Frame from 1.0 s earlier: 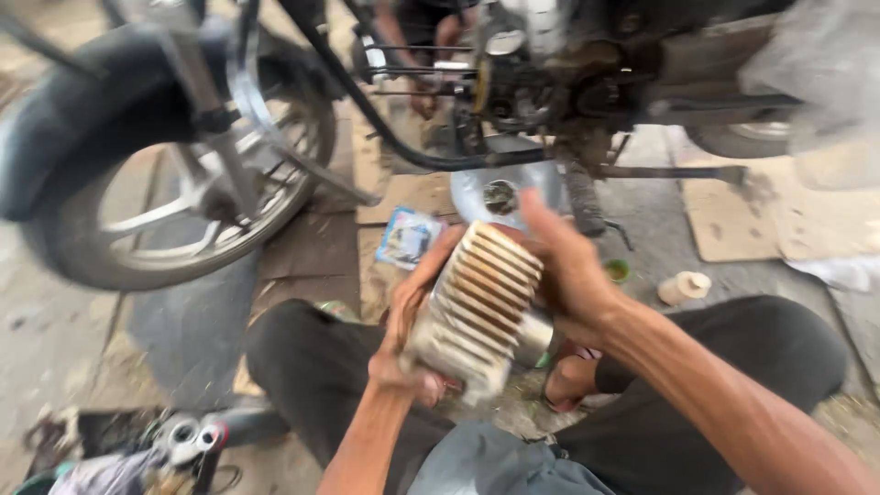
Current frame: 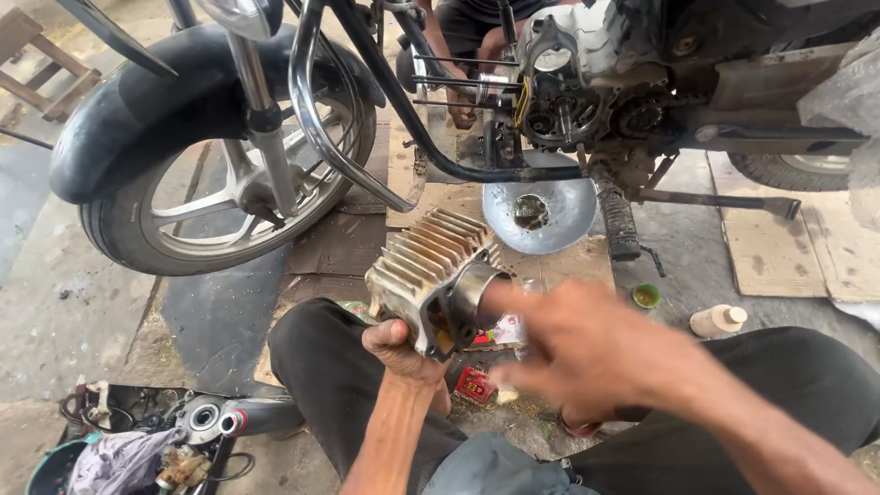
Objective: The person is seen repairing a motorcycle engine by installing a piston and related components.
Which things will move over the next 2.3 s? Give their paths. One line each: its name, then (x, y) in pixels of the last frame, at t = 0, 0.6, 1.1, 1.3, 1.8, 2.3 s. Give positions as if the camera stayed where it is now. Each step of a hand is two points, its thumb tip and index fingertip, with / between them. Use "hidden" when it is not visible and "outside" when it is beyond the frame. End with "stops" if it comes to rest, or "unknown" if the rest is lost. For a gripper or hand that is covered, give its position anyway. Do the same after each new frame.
finned metal engine cylinder block: (437, 282) (443, 288) (326, 280) (280, 196) (333, 110) (354, 117)
left hand: (403, 328)/(424, 270) (411, 374)/(429, 279) (292, 298)/(307, 254) (259, 200)/(275, 188) (310, 111)/(330, 103) (330, 118)/(346, 109)
right hand: (497, 373)/(489, 295) (442, 349)/(501, 214) (394, 339)/(396, 243) (463, 283)/(447, 228) (460, 251)/(443, 203) (438, 247)/(429, 202)

